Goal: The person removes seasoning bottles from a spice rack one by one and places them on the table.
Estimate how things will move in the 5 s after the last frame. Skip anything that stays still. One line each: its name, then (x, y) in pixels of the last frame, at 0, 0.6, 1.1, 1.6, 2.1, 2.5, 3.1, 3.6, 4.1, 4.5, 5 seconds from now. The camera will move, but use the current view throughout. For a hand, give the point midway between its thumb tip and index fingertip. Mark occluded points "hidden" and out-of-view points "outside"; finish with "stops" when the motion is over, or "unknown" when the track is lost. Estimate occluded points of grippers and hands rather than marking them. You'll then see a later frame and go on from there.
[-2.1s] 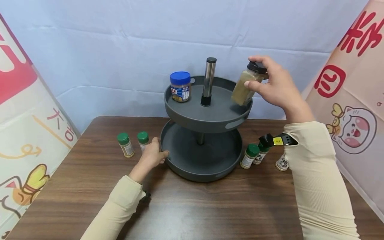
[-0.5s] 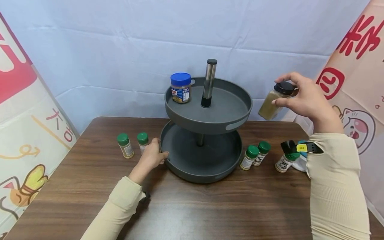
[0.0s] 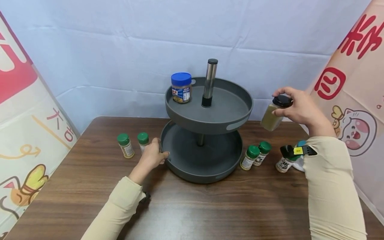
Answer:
black-lidded jar of tan spice: (275, 113) (272, 126) (272, 134) (275, 145) (274, 148) stops
right hand: (278, 104) (274, 116) (276, 128) (275, 139) (275, 141) (275, 142) (275, 140) (276, 137) (265, 134) (253, 134) (242, 149)

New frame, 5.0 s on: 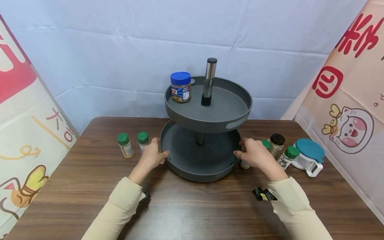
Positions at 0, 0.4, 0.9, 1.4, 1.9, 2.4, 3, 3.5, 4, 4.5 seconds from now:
left hand: (169, 145) (169, 145) (169, 145) (169, 145) (169, 144) (173, 151) (171, 147) (168, 127) (168, 114) (173, 109)
right hand: (241, 148) (243, 159) (241, 160) (242, 155) stops

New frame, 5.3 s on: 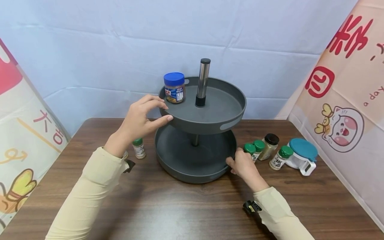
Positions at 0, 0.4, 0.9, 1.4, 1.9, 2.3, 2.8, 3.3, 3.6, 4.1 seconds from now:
left hand: (173, 115) (175, 117) (181, 119) (194, 123) (204, 125) (212, 124) (221, 123) (227, 121) (228, 122) (227, 126)

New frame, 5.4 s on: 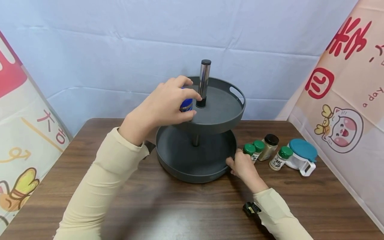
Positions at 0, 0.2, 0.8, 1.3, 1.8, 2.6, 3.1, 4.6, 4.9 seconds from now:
blue-lidded peanut butter jar: (184, 105) (183, 105) (184, 105) (184, 105) (183, 105) (182, 95) (174, 94) (133, 125) (130, 136)
left hand: (202, 107) (198, 105) (198, 102) (197, 102) (197, 102) (197, 89) (188, 87) (142, 122) (139, 133)

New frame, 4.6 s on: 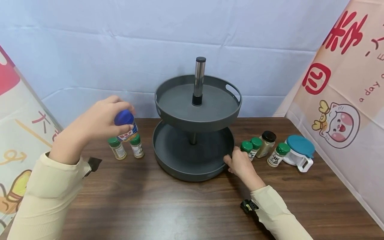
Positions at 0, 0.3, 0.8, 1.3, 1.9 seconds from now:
blue-lidded peanut butter jar: (126, 125) (123, 136) (124, 150) (127, 161) (128, 164)
left hand: (137, 121) (134, 133) (134, 148) (138, 158) (139, 161)

